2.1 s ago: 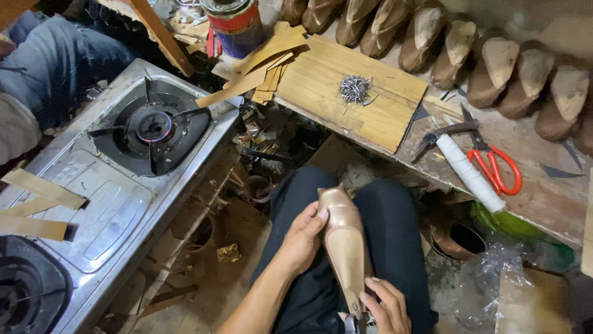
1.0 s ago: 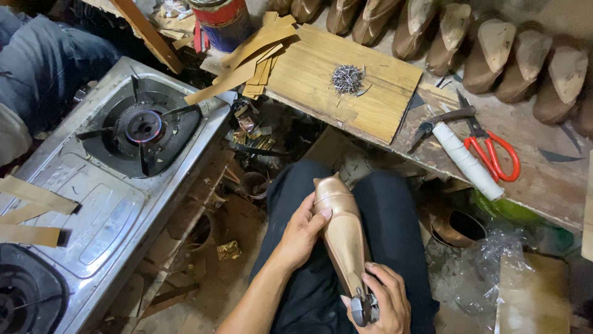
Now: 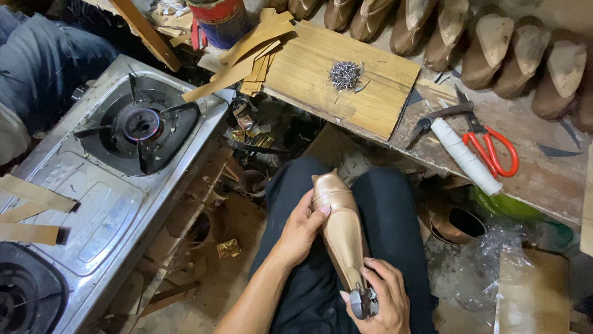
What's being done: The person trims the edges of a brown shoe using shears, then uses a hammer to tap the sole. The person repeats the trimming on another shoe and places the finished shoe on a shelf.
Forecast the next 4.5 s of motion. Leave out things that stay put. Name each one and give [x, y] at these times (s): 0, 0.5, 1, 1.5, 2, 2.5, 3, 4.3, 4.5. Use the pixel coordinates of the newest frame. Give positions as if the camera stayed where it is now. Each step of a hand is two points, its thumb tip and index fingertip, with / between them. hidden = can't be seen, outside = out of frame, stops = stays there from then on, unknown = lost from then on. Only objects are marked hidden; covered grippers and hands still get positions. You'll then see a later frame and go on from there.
bronze-brown shoe on a last: [341, 234] [356, 255] [356, 263] [374, 271] [371, 270] [377, 280] [377, 279] [373, 276] [372, 278]
pincers with white-wrapped handles: [362, 302] [415, 280] [413, 268] [413, 236] [405, 265] [426, 251] [427, 274] [415, 256] [416, 263]
left hand: [328, 207]/[329, 187] [320, 229]/[329, 189] [367, 246]/[358, 202] [390, 252]/[389, 207] [391, 234]/[391, 211] [404, 252]/[401, 216] [399, 242]/[403, 218] [400, 232]/[404, 216] [397, 237]/[402, 218]
right hand: [346, 293]/[365, 267] [411, 284]/[404, 268] [406, 282]/[400, 277] [436, 269]/[414, 230] [403, 278]/[406, 245] [445, 282]/[426, 241] [416, 279]/[414, 257] [418, 276]/[420, 237] [413, 274]/[418, 243]

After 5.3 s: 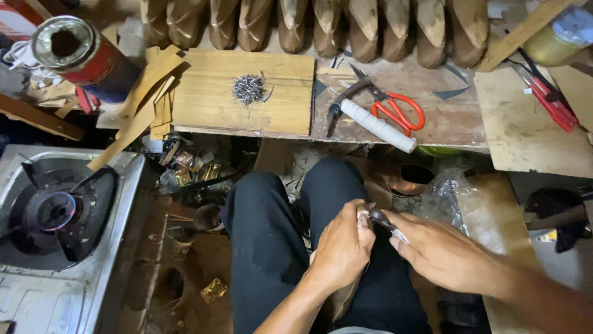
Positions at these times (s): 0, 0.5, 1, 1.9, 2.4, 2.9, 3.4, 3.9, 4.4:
bronze-brown shoe on a last: [354, 267] [346, 263] [351, 270] [331, 262] [328, 262] [328, 258] [331, 258] [329, 259] [327, 247]
pincers with white-wrapped handles: [393, 229] [375, 242] [382, 243] [350, 242] [354, 292] stops
hammer with white-wrapped handle: [368, 120] [368, 120] [368, 120] [368, 120] [368, 120] [364, 134] [411, 230] [350, 226] [338, 200]
left hand: [362, 227]/[357, 202] [346, 217]/[346, 202] [351, 239]/[348, 213] [322, 217]/[330, 209] [311, 205]/[314, 196] [311, 210]/[307, 190] [316, 215]/[307, 188] [316, 216]/[301, 184] [286, 179]/[318, 176]
right hand: [392, 240]/[381, 208] [376, 252]/[367, 225] [385, 259]/[372, 245] [353, 256]/[347, 237] [355, 231]/[358, 204] [364, 147]/[367, 125] [368, 237]/[371, 231] [348, 243]/[359, 234] [337, 215]/[338, 190]

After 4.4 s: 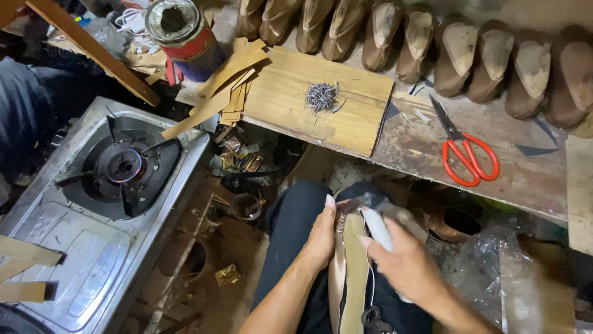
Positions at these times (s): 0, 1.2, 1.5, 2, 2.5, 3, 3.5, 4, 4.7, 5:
bronze-brown shoe on a last: [352, 272] [351, 266] [351, 266] [352, 272] [342, 273] [342, 281] [371, 305] [334, 273] [330, 267] [335, 268]
pincers with white-wrapped handles: [376, 322] [376, 322] [376, 322] [376, 322] [376, 322] outside outside [399, 278] [363, 120] [371, 169]
hammer with white-wrapped handle: [377, 228] [461, 298] [490, 273] [410, 195] [425, 156] stops
left hand: [329, 192]/[361, 197] [322, 189]/[358, 193] [323, 189]/[359, 192] [354, 203]/[364, 195] [336, 210]/[330, 214] [340, 255]/[336, 211] [375, 311]/[374, 235] [334, 249]/[328, 202] [321, 240]/[316, 206] [328, 242]/[320, 208]
right hand: [371, 243]/[378, 218] [406, 300]/[416, 270] [434, 279]/[437, 244] [399, 218]/[415, 199] [397, 225]/[399, 199] [389, 314]/[374, 280] outside/[393, 308] [395, 287]/[382, 258] [362, 127]/[353, 108] [369, 175]/[364, 166]

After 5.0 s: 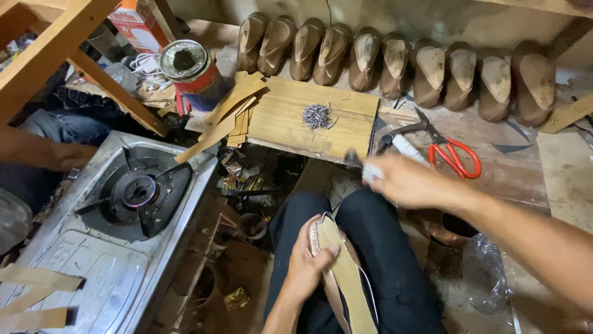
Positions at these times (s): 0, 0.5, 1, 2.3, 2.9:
bronze-brown shoe on a last: [344, 274] [368, 289] [370, 295] [345, 252] [352, 256]
pincers with white-wrapped handles: [369, 170] [413, 269] [407, 272] [372, 270] [397, 273]
left hand: [336, 248]/[325, 217] [373, 281]/[351, 234] [376, 293]/[355, 245] [330, 236]/[338, 216] [358, 267]/[351, 227]
right hand: [367, 180]/[362, 173] [415, 284]/[411, 281] [409, 290]/[389, 268] [366, 279]/[359, 241] [416, 289]/[378, 252]

